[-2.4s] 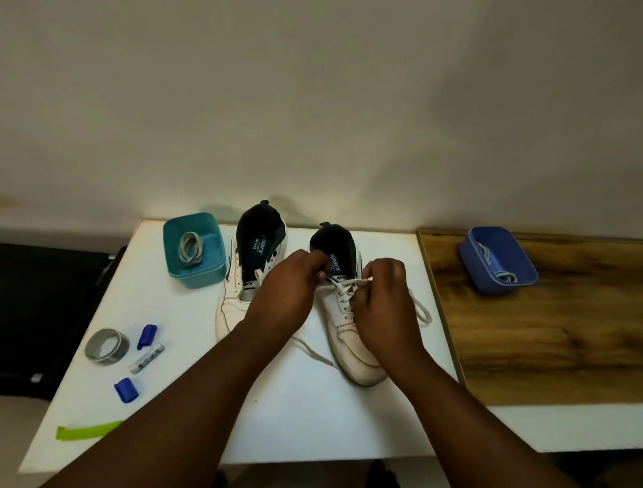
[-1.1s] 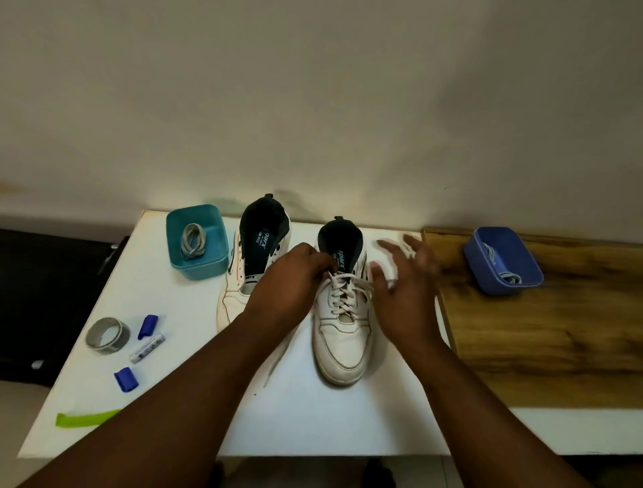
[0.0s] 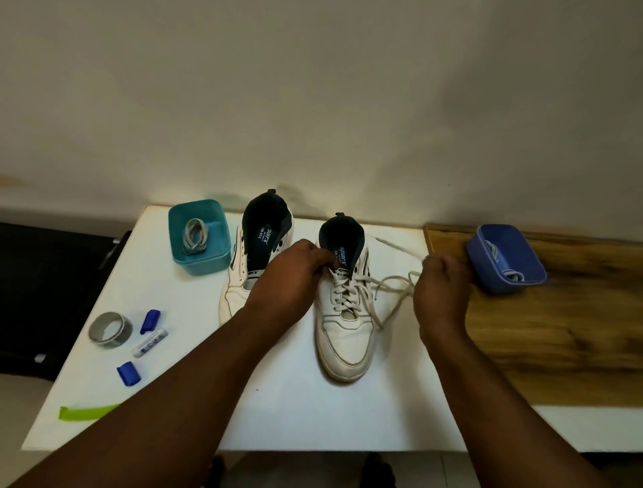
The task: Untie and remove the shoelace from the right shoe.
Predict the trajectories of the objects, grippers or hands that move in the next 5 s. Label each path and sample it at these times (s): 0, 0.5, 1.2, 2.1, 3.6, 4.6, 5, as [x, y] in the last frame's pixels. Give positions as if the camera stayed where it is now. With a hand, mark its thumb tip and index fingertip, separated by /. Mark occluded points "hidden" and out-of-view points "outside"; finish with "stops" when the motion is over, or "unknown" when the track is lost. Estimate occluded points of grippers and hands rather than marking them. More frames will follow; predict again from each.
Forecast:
white sneaker: [345, 299] [345, 300] [333, 291] [330, 293] [330, 301] [339, 295] [332, 296]
white shoelace: [367, 288] [346, 302] [337, 286] [334, 290] [332, 293] [341, 289] [333, 291]
left hand: [321, 266]/[336, 262] [344, 281]/[346, 272] [303, 242]/[313, 240] [326, 258]/[326, 259] [317, 260]/[309, 260] [324, 257]/[316, 269] [324, 257]/[315, 267]
right hand: [430, 261]/[419, 267] [362, 284]/[342, 253] [370, 275]/[354, 263] [367, 280]/[346, 266] [333, 282]/[333, 272] [367, 269]/[361, 271] [344, 285]/[333, 273]

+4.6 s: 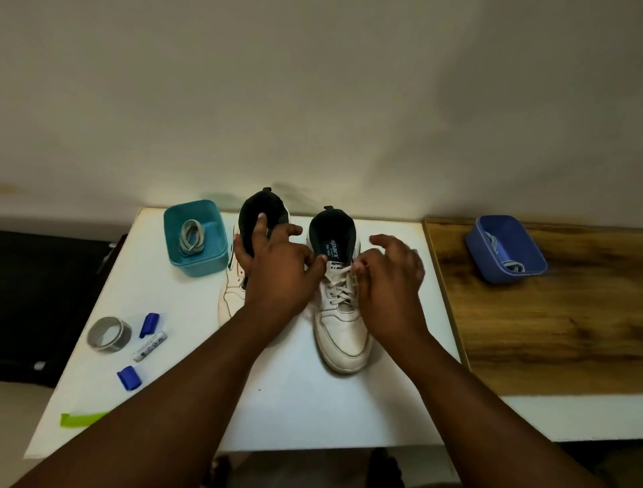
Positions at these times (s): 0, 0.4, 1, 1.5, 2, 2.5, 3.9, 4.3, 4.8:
white shoelace: [341, 286] [332, 288] [330, 288] [358, 279] [372, 288] [342, 295] [332, 282] [339, 287] [339, 286]
left hand: [322, 254]/[314, 266] [322, 254]/[313, 265] [320, 254]/[312, 264] [321, 253]/[314, 265] [323, 254]/[312, 263] [333, 269]/[327, 267] [280, 229]/[282, 232] [332, 263]/[328, 260] [332, 269]/[328, 264]
right hand: [366, 264]/[360, 267] [343, 282]/[331, 270] [342, 278]/[335, 272] [394, 254]/[408, 231] [430, 244]/[407, 248] [358, 278]/[346, 261] [368, 275]/[348, 267] stops

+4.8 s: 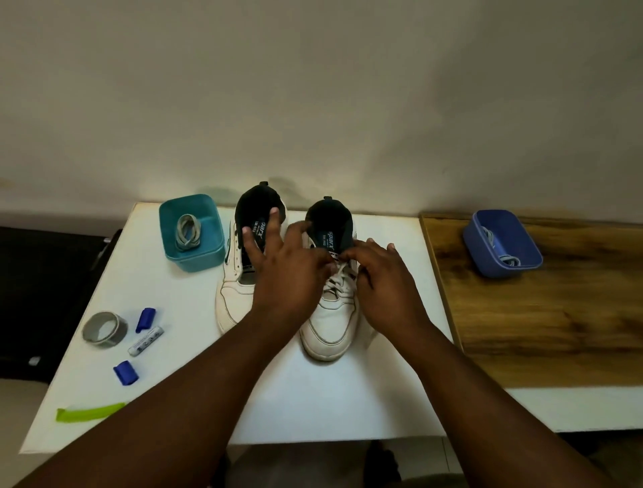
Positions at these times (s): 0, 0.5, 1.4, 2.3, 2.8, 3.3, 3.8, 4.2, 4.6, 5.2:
white shoelace: [337, 280] [335, 278] [325, 292] [341, 279] [355, 270] [329, 267] [364, 268] [332, 284] [368, 275] [339, 286]
left hand: [330, 263]/[325, 258] [329, 265]/[321, 260] [325, 251]/[305, 265] [319, 251]/[312, 261] [317, 251]/[311, 262] [318, 251]/[314, 261] [318, 251]/[313, 261] [317, 252]/[311, 262] [317, 251]/[312, 261] [334, 269]/[329, 265]
right hand: [365, 271]/[343, 260] [363, 270]/[342, 257] [328, 278]/[324, 274] [359, 256]/[355, 247] [406, 251]/[399, 248] [340, 277]/[327, 263] [444, 253]/[446, 250] [347, 269]/[338, 264] [437, 262]/[437, 258] [356, 274]/[337, 249]

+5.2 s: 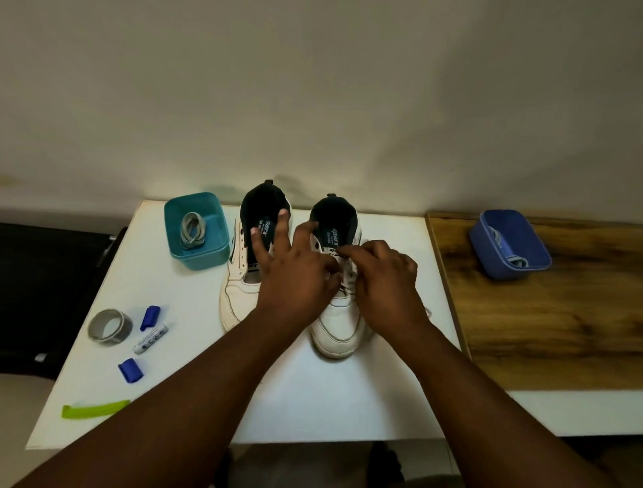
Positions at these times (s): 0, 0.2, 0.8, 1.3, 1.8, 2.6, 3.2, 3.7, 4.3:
white sneaker: [342, 285] [339, 278] [339, 274] [331, 274] [329, 275] [329, 272] [329, 280] [340, 273] [342, 275]
white shoelace: [345, 286] [345, 274] [343, 269] [335, 272] [333, 276] [317, 274] [229, 256] [356, 273] [349, 275]
left hand: [339, 269]/[334, 264] [319, 255]/[315, 254] [318, 257]/[324, 228] [322, 255]/[318, 256] [319, 254]/[317, 253] [214, 206]/[216, 206] [329, 247]/[308, 266] [330, 254]/[320, 270] [327, 253]/[320, 267]
right hand: [361, 274]/[342, 249] [369, 270]/[352, 259] [368, 274]/[348, 254] [367, 274]/[345, 256] [368, 276]/[346, 257] [366, 274]/[351, 255] [335, 283]/[334, 280] [356, 268]/[355, 244] [366, 254]/[368, 242]

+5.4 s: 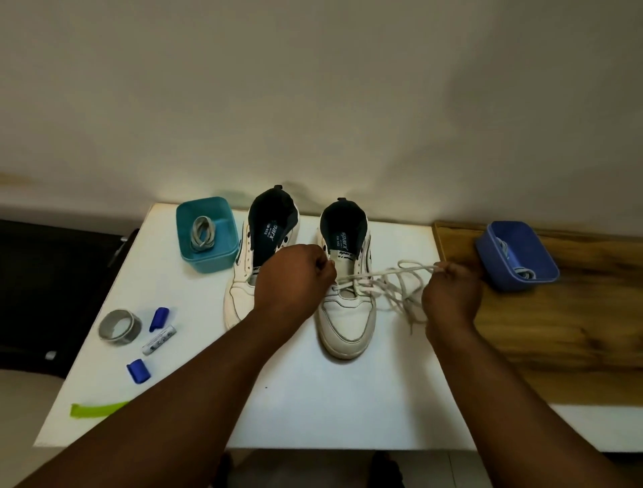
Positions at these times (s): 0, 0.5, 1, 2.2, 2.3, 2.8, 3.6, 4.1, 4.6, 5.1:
white shoelace: [388, 282] [376, 276] [352, 290] [352, 284] [343, 282] [339, 272] [354, 286] [343, 277] [318, 282] [337, 304]
left hand: [330, 258]/[321, 275] [327, 259]/[317, 274] [342, 282]/[343, 275] [344, 275]/[341, 269] [353, 276]/[340, 274] [300, 235]/[297, 239] [348, 282]/[353, 266] [309, 249]/[311, 223] [274, 223]/[268, 222] [331, 255]/[320, 262]
right hand: [437, 268]/[429, 265] [410, 259]/[406, 253] [366, 280]/[349, 247] [363, 267]/[361, 264] [363, 263]/[364, 266] [372, 273]/[369, 264] [370, 270]/[365, 252] [372, 269]/[366, 251] [381, 270]/[379, 253] [368, 267]/[362, 259]

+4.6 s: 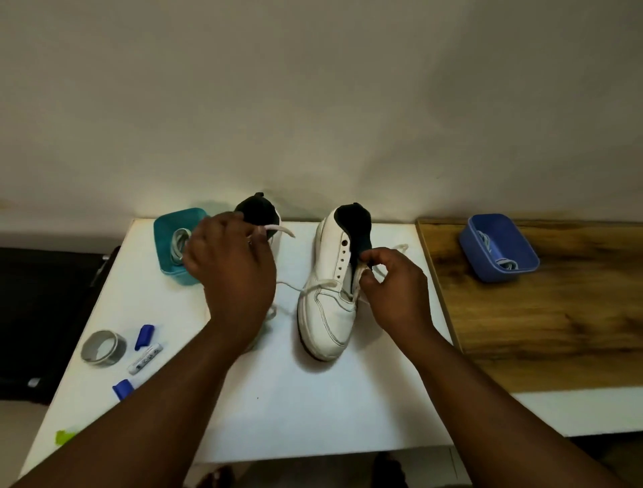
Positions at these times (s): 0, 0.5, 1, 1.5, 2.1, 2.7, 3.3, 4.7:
white sneaker: [333, 284] [332, 295] [325, 297] [332, 283] [325, 289] [325, 285] [323, 282] [328, 280]
white shoelace: [301, 288] [322, 309] [322, 311] [342, 285] [322, 306] [320, 298] [323, 296] [378, 275]
left hand: [253, 232]/[248, 232] [312, 260]/[303, 268] [312, 266]/[304, 284] [309, 263]/[300, 273] [309, 260]/[301, 274] [309, 259]/[302, 273] [305, 259]/[296, 273] [302, 261]/[297, 272]
right hand: [365, 271]/[361, 254] [351, 269]/[344, 262] [332, 301]/[326, 300] [359, 281]/[357, 261] [329, 291]/[324, 291] [335, 292]/[331, 295] [342, 288]/[334, 290] [415, 255]/[411, 257]

